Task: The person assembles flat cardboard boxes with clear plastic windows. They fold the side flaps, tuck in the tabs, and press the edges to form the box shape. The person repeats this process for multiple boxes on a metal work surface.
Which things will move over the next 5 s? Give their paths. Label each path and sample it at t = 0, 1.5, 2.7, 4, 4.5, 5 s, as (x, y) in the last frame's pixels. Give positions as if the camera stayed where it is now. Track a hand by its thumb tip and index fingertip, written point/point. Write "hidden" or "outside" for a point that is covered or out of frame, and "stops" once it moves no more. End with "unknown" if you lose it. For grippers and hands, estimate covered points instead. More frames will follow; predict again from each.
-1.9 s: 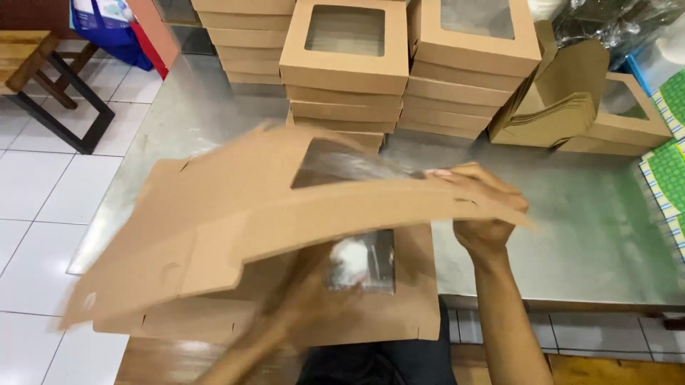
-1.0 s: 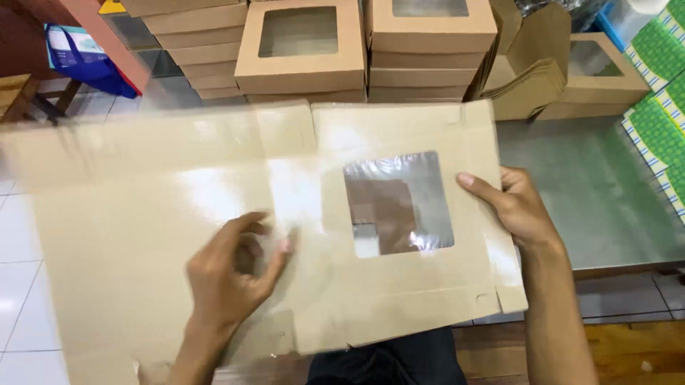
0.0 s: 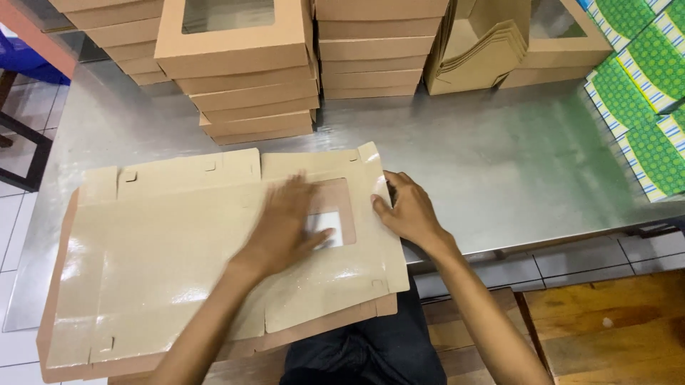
flat cardboard box blank with window: (230, 251) (215, 243) (205, 242) (204, 249) stops
left hand: (328, 235)/(315, 189) (365, 252)/(351, 186) (361, 260)/(350, 184) (362, 260)/(347, 185) (362, 260)/(348, 186) (357, 242)/(343, 191)
right hand: (377, 198)/(379, 174) (362, 170)/(373, 148) (371, 271)/(388, 202) (358, 164)/(375, 140) (366, 225)/(379, 183) (385, 275)/(372, 200)

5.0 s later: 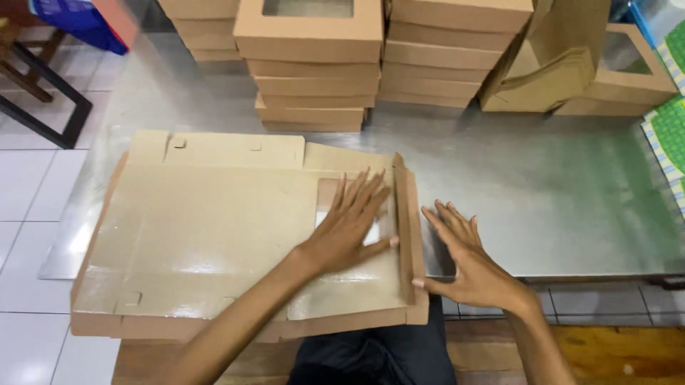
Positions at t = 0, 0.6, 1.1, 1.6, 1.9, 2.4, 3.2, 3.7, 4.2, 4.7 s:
flat cardboard box blank with window: (246, 228) (268, 225) (271, 225) (269, 190) (261, 192) (263, 237) (258, 226) (252, 228) (251, 221) (250, 220)
left hand: (401, 243)/(392, 190) (360, 354)/(363, 272) (306, 268)/(318, 246) (352, 153)/(312, 114) (365, 121)/(326, 82) (403, 249)/(403, 198) (397, 251)/(399, 214) (392, 248)/(404, 197) (400, 252)/(396, 198) (397, 253)/(395, 199)
right hand: (422, 281)/(420, 204) (439, 238)/(430, 241) (432, 217)/(441, 212) (450, 177)/(461, 159) (428, 185)/(434, 179) (422, 212)/(422, 199) (412, 221)/(417, 209) (399, 226)/(397, 206) (412, 177)/(419, 168) (405, 201)/(419, 174)

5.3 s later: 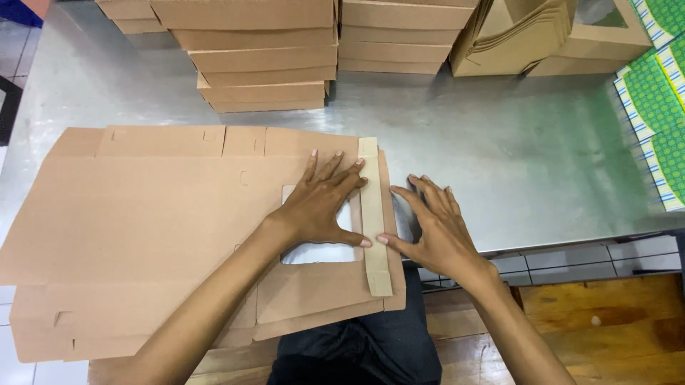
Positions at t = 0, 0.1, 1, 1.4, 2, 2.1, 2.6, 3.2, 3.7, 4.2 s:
flat cardboard box blank with window: (203, 227) (202, 226) (203, 231) (203, 237) (221, 242) (218, 246) (206, 242) (241, 182) (233, 238) (225, 231)
left hand: (370, 249)/(365, 187) (369, 250)/(365, 188) (366, 248)/(367, 171) (361, 272)/(350, 189) (341, 318)/(318, 232) (326, 315)/(308, 241) (285, 247)/(280, 224) (367, 83)/(287, 51) (359, 192)/(362, 168) (406, 252)/(397, 224)
right hand: (384, 240)/(392, 189) (384, 247)/(391, 194) (381, 234)/(392, 200) (393, 211)/(365, 193) (396, 211)/(398, 209) (399, 205)/(395, 204) (390, 232)/(377, 186) (431, 158)/(441, 180) (386, 180)/(387, 184) (395, 181)/(394, 164)

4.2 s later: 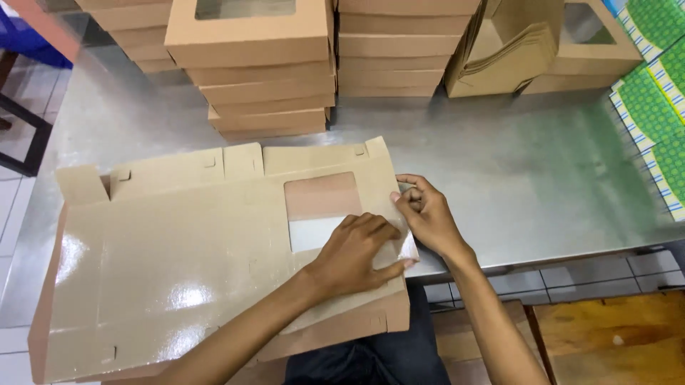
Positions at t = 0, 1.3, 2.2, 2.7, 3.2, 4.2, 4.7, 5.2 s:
flat cardboard box blank with window: (233, 248) (230, 229) (224, 226) stops
left hand: (409, 266)/(399, 238) (399, 236)/(399, 181) (390, 247)/(395, 193) (385, 216)/(374, 135) (380, 213)/(377, 176) stops
right hand: (397, 196)/(396, 180) (391, 245)/(399, 179) (387, 257)/(399, 177) (384, 254)/(400, 179) (404, 166)/(404, 154) (369, 157)/(388, 133) (381, 155)/(386, 129) (367, 155)/(382, 127)

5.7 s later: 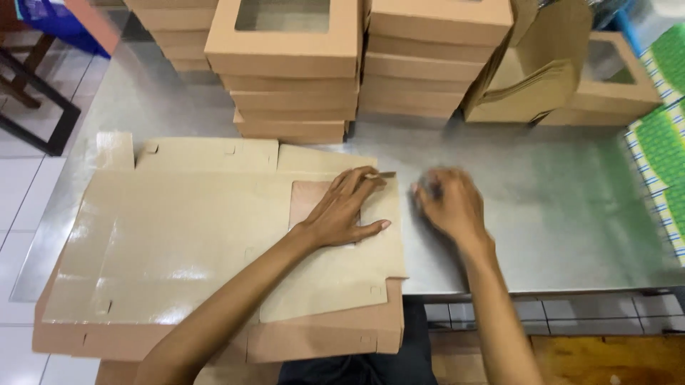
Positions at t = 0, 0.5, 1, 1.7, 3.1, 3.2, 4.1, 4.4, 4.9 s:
flat cardboard box blank with window: (233, 230) (232, 230) (228, 235) (230, 242) (221, 237) (219, 236) (227, 231) (226, 231) (240, 231)
left hand: (385, 224)/(385, 183) (392, 184)/(389, 175) (399, 175)/(372, 157) (394, 157)/(371, 157) (379, 229)/(367, 192) (379, 244)/(365, 190) (380, 258)/(370, 188) (377, 259)/(370, 190) (389, 261)/(384, 190)
right hand: (415, 194)/(424, 180) (389, 284)/(394, 271) (388, 287)/(391, 281) (400, 282)/(398, 262) (379, 277)/(377, 233) (376, 274)/(378, 214) (368, 272)/(386, 200) (364, 273)/(382, 204) (388, 275)/(389, 203)

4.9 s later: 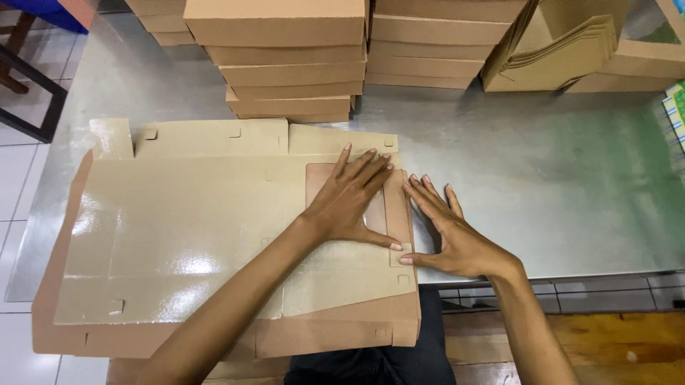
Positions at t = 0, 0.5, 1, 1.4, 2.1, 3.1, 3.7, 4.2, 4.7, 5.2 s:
flat cardboard box blank with window: (238, 221) (238, 221) (239, 218) (247, 211) (248, 215) (259, 224) (274, 220) (280, 222) (278, 220) (265, 220)
left hand: (401, 249)/(393, 171) (398, 249)/(392, 173) (399, 248)/(393, 170) (398, 248)/(393, 167) (399, 250)/(394, 170) (455, 254)/(412, 203) (450, 284)/(446, 252) (455, 283)/(451, 276) (449, 257)/(445, 262) (380, 323)/(389, 269)
right hand: (401, 264)/(400, 185) (398, 241)/(402, 169) (403, 156)/(414, 108) (393, 154)/(408, 104) (381, 157)/(404, 104) (391, 138)/(428, 166) (422, 138)/(418, 143) (430, 149)/(428, 140) (431, 162)/(428, 155) (414, 171)/(412, 158)

